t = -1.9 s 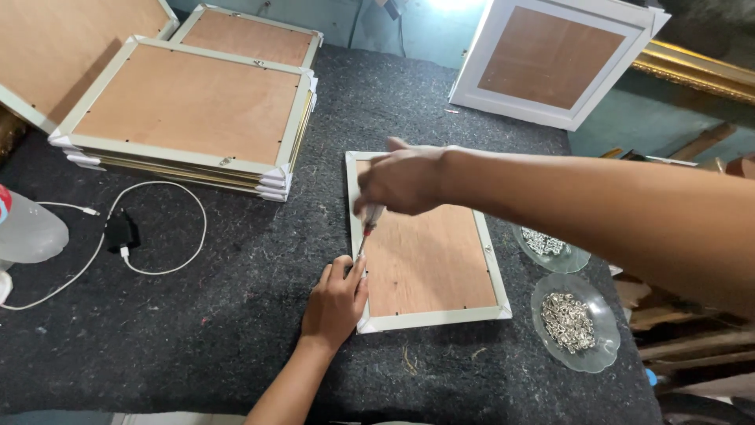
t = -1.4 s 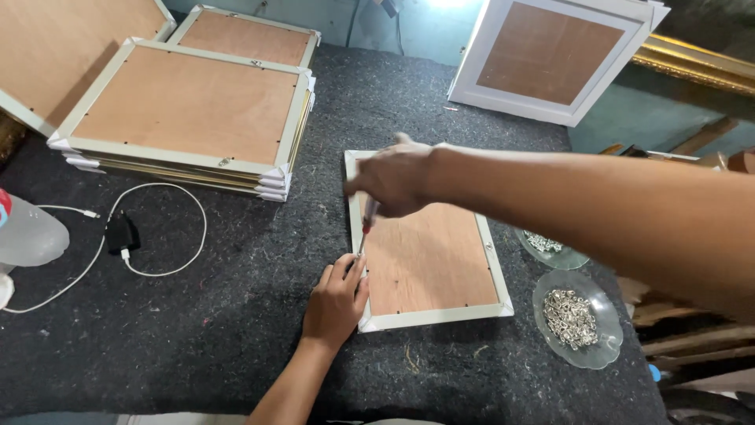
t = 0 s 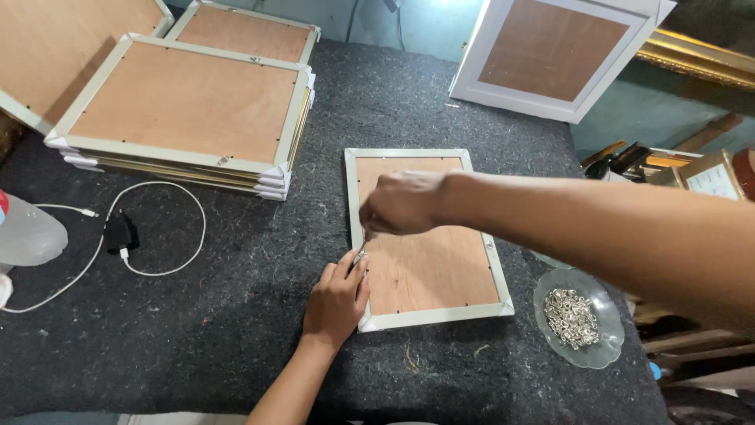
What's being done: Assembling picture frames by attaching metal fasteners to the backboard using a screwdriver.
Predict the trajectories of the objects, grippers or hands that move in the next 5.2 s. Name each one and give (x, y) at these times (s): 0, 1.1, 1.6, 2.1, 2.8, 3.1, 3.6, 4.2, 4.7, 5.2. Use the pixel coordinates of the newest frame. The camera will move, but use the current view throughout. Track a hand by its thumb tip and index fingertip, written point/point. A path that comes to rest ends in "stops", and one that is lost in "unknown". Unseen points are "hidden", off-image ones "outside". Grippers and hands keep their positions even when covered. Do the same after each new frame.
right hand: (365, 229)/(377, 231) (358, 238)/(377, 235) (372, 234)/(380, 236) (383, 226)/(379, 231) (360, 236)/(371, 238) (352, 211)/(373, 225) (364, 218)/(377, 219) (349, 217)/(368, 223) (358, 237)/(371, 235) (378, 215)/(375, 227)

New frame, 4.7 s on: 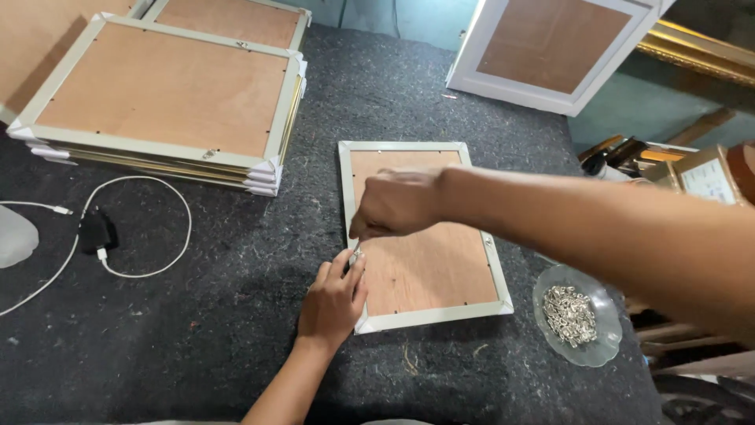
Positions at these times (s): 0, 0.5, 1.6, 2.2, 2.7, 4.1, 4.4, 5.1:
gold picture frame with plywood backboard: (423, 236) (423, 236) (423, 236) (423, 236) (430, 235) (467, 227) (456, 227) (490, 202)
red and black screwdriver: (362, 236) (366, 228) (366, 229) (380, 233) (493, 270) (511, 257) (504, 257) (504, 257)
left hand: (359, 280)/(364, 257) (359, 278)/(361, 255) (359, 279)/(363, 258) (360, 282)/(367, 257) (361, 280)/(360, 257) (407, 283)/(392, 259) (383, 280)/(341, 273) (454, 237)/(417, 213)
right hand: (358, 239)/(371, 236) (378, 215)/(375, 227) (359, 217)/(370, 219) (376, 228)/(394, 237) (515, 324)/(510, 306) (513, 269)/(529, 243) (505, 274)/(509, 260) (450, 318)/(462, 264)

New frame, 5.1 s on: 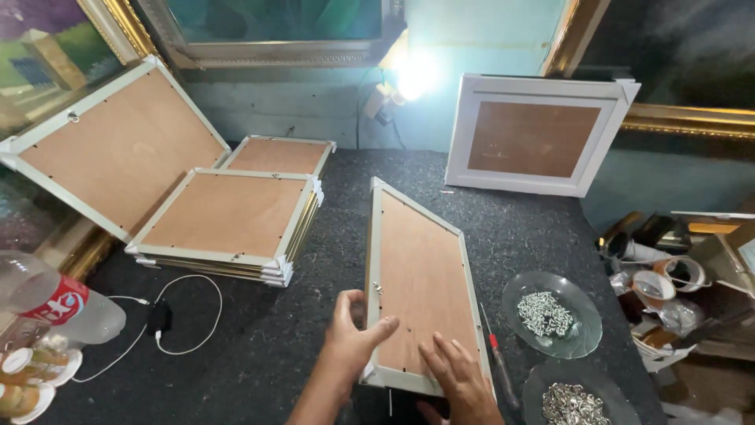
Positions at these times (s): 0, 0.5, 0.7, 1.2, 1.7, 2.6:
gold picture frame with plywood backboard: (422, 289) (356, 227) (320, 211) (261, 226) (198, 212) (194, 202)
left hand: (394, 321)/(369, 299) (308, 276)/(316, 241) (237, 278)/(273, 239) (121, 260)/(85, 211) (129, 238)/(135, 235) (136, 230)/(134, 230)
right hand: (422, 406)/(423, 348) (460, 279)/(420, 276) (523, 225)/(432, 216) (362, 271)/(349, 270) (291, 229)/(290, 235) (271, 214)/(297, 201)

